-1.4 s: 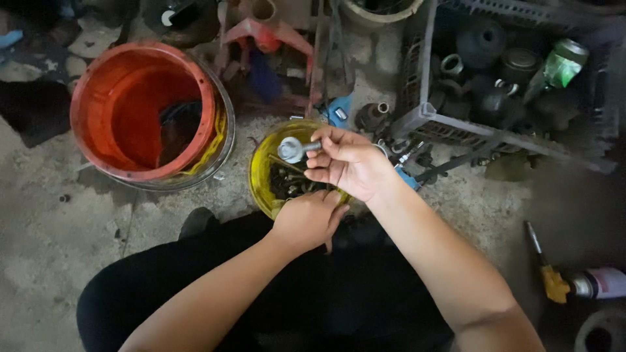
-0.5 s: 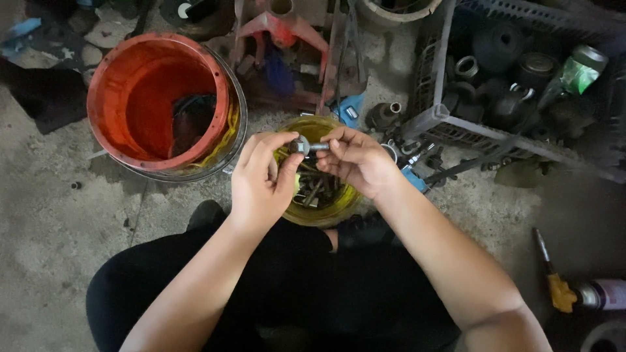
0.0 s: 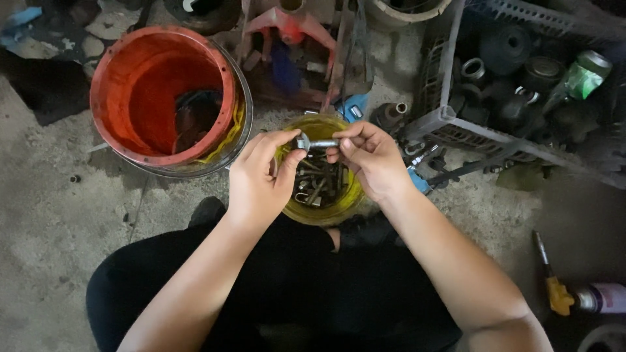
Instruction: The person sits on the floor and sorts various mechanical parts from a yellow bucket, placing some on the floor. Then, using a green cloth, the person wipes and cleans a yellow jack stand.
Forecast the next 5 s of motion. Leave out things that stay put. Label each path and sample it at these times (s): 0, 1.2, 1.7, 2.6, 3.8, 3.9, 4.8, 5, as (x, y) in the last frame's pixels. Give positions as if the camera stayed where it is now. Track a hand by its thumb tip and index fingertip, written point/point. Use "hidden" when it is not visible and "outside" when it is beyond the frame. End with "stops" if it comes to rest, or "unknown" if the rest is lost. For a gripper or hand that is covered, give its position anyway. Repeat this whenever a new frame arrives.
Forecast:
silver flange bolt: (316, 144) (307, 157) (307, 162) (318, 165) (324, 158) hidden hidden hidden
light green cloth: hidden (283, 193) (287, 185) hidden (260, 213) hidden hidden hidden
left hand: (302, 151)/(293, 132) (287, 162)/(290, 133) (286, 161)/(286, 131) (308, 173)/(308, 157) (303, 157)/(305, 137) (296, 155)/(287, 131) (333, 199)/(326, 191) (333, 202)/(327, 193)
right hand: (344, 141)/(343, 137) (332, 171)/(345, 165) (324, 186)/(331, 184) (320, 179)/(325, 153) (326, 149)/(340, 157) (321, 154)/(344, 160) (393, 139)/(394, 139) (395, 136)/(396, 135)

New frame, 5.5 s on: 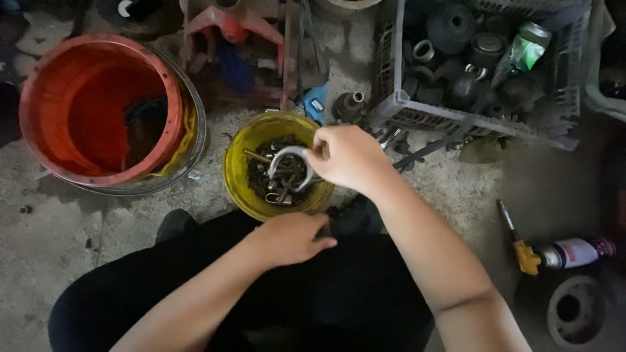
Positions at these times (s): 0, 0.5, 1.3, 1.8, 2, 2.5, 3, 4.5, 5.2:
large metal ring: (291, 168) (276, 188) stops
right hand: (305, 158)/(320, 157) (345, 131)/(339, 117) (312, 124)/(309, 116) (354, 98)/(354, 84) (298, 136)/(296, 129) (332, 112)/(328, 101) (358, 101)/(362, 93) (270, 182)/(277, 145) (295, 131)/(292, 121)

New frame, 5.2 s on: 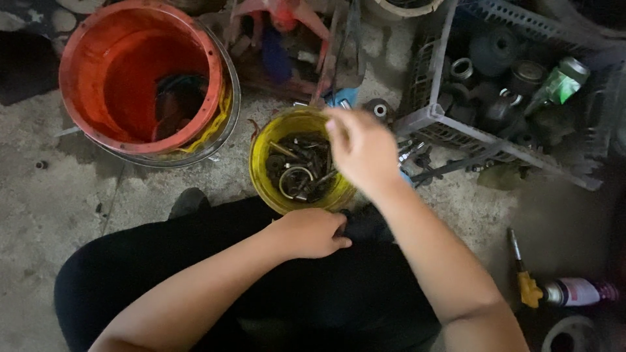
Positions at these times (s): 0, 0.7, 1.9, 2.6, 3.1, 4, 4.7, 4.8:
dark round bushing with metal sleeve: (379, 111) (373, 113) (299, 162) stops
stained blue rag: (341, 99) (341, 99) (341, 99) (346, 111) (347, 102) (369, 123) (366, 114) (366, 114)
left hand: (348, 247)/(337, 235) (347, 242)/(336, 231) (347, 242)/(334, 232) (350, 229)/(337, 224) (349, 227)/(336, 224) (347, 262)/(333, 251) (352, 256)/(338, 245) (352, 256)/(340, 245)
right hand: (330, 125)/(328, 114) (363, 125)/(386, 93) (359, 124)/(350, 104) (347, 128)/(340, 98) (352, 122)/(349, 98) (384, 115)/(393, 101) (343, 139)/(342, 131) (353, 141)/(352, 134)

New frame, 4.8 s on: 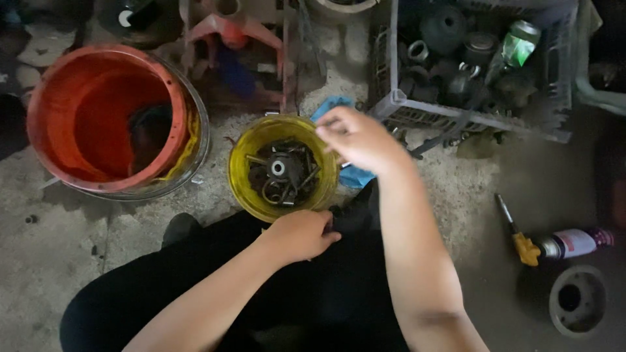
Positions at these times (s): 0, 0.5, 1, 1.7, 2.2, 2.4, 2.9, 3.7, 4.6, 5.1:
left hand: (337, 238)/(325, 230) (338, 232)/(326, 225) (338, 229)/(325, 225) (334, 227)/(324, 219) (331, 226)/(323, 222) (331, 227)/(322, 224) (333, 227)/(324, 223) (329, 228)/(319, 223) (330, 230)/(319, 225) (330, 233)/(319, 225)
right hand: (316, 132)/(317, 126) (336, 153)/(345, 144) (333, 155)/(340, 145) (368, 123)/(352, 116) (317, 158)/(308, 133) (312, 156)/(305, 137) (343, 156)/(342, 150) (364, 145)/(367, 135) (347, 136)/(351, 127) (302, 145)/(306, 129)

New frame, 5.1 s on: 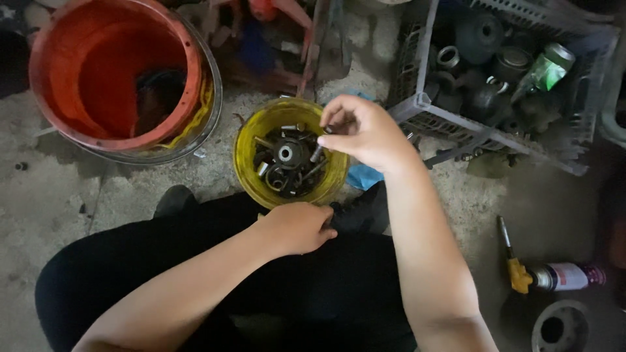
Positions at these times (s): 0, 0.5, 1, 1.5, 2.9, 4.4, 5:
light green cloth: (261, 217) (261, 216) (262, 217) (262, 216) hidden (253, 166) (250, 174)
small dark nut: (330, 129) (324, 148) (322, 152) (325, 147) (315, 156) (299, 141) (302, 144)
left hand: (334, 237)/(322, 227) (333, 237)/(323, 226) (333, 237)/(324, 227) (333, 236)/(324, 222) (289, 166)/(287, 137) (286, 154)/(272, 128) (288, 158)/(274, 135)
right hand: (321, 142)/(327, 127) (309, 169)/(331, 142) (307, 173)/(328, 146) (312, 165)/(328, 147) (315, 173)/(313, 145) (297, 148)/(315, 119) (306, 153)/(317, 113)

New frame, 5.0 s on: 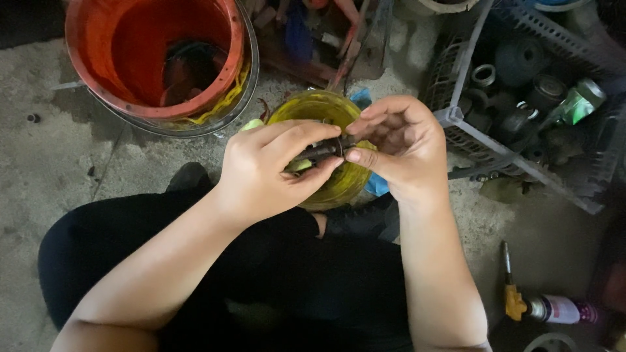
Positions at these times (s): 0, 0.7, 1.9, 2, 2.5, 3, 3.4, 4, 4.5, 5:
stained blue rag: (360, 98) (360, 98) (368, 92) (367, 92) (391, 100) (383, 115) (380, 121) (411, 51) stops
small shiny socket: hidden hidden hidden hidden (385, 97) (385, 97) (385, 97) (367, 101) hidden hidden
left hand: (338, 155)/(334, 129) (337, 160)/(333, 131) (346, 234)/(337, 227) (345, 231)/(337, 225) (349, 224)/(343, 219) (348, 222)/(342, 216) (346, 222)/(342, 215) (344, 221)/(339, 215) stops
right hand: (351, 153)/(371, 114) (354, 150)/(378, 130) (368, 129)/(373, 113) (365, 124)/(367, 121) (410, 115)/(408, 108) (430, 108)/(428, 100) (405, 133)/(388, 119) (384, 113)/(371, 94) (372, 105)/(370, 94) (380, 115)/(381, 110)

